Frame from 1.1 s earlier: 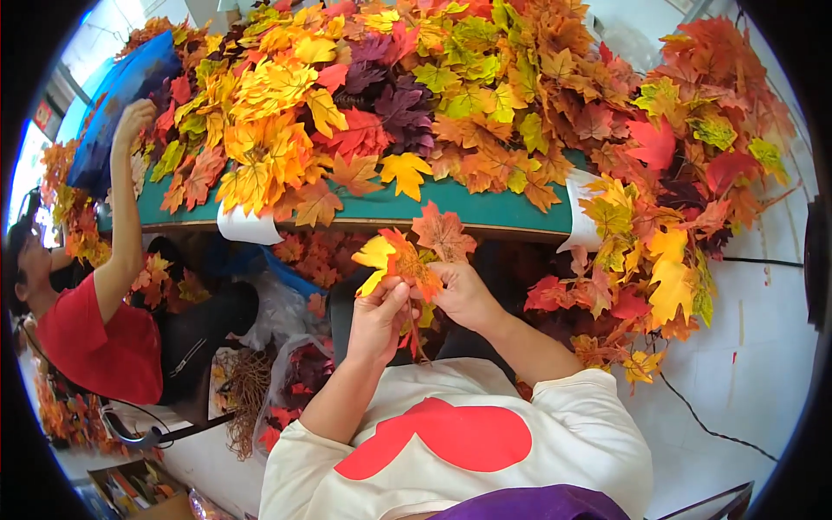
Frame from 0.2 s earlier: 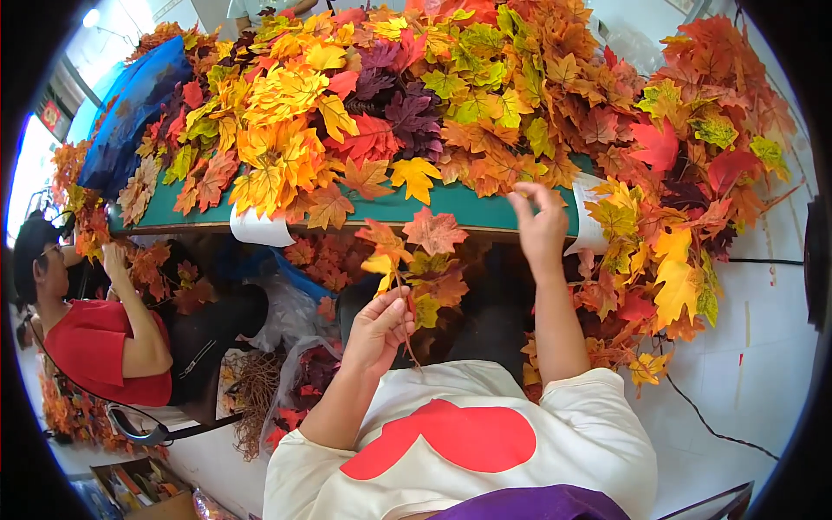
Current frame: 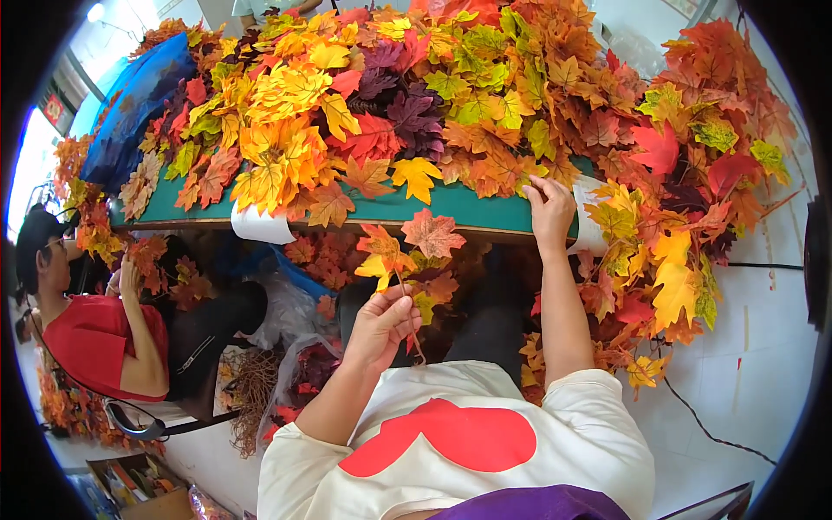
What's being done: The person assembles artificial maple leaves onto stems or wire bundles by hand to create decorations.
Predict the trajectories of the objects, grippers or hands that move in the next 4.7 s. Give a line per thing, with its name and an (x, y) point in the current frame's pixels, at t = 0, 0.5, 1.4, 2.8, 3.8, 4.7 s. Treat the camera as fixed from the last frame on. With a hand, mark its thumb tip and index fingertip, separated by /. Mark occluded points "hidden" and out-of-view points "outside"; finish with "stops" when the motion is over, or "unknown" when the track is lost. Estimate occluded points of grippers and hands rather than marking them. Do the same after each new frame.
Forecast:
maple leaf sprig on brown stem: (408, 269) (398, 258) (397, 256) (403, 261) (413, 253) (405, 261)
left hand: (405, 299)/(408, 288) (403, 277)/(400, 267) (397, 278)/(400, 273) (402, 286)/(404, 281) (409, 304)/(403, 290) (401, 311)/(411, 293)
right hand: (529, 185)/(537, 179) (549, 187)/(552, 193) (419, 282)/(419, 275) (429, 300)/(423, 283) (418, 287)/(424, 279) (500, 93)/(500, 94)

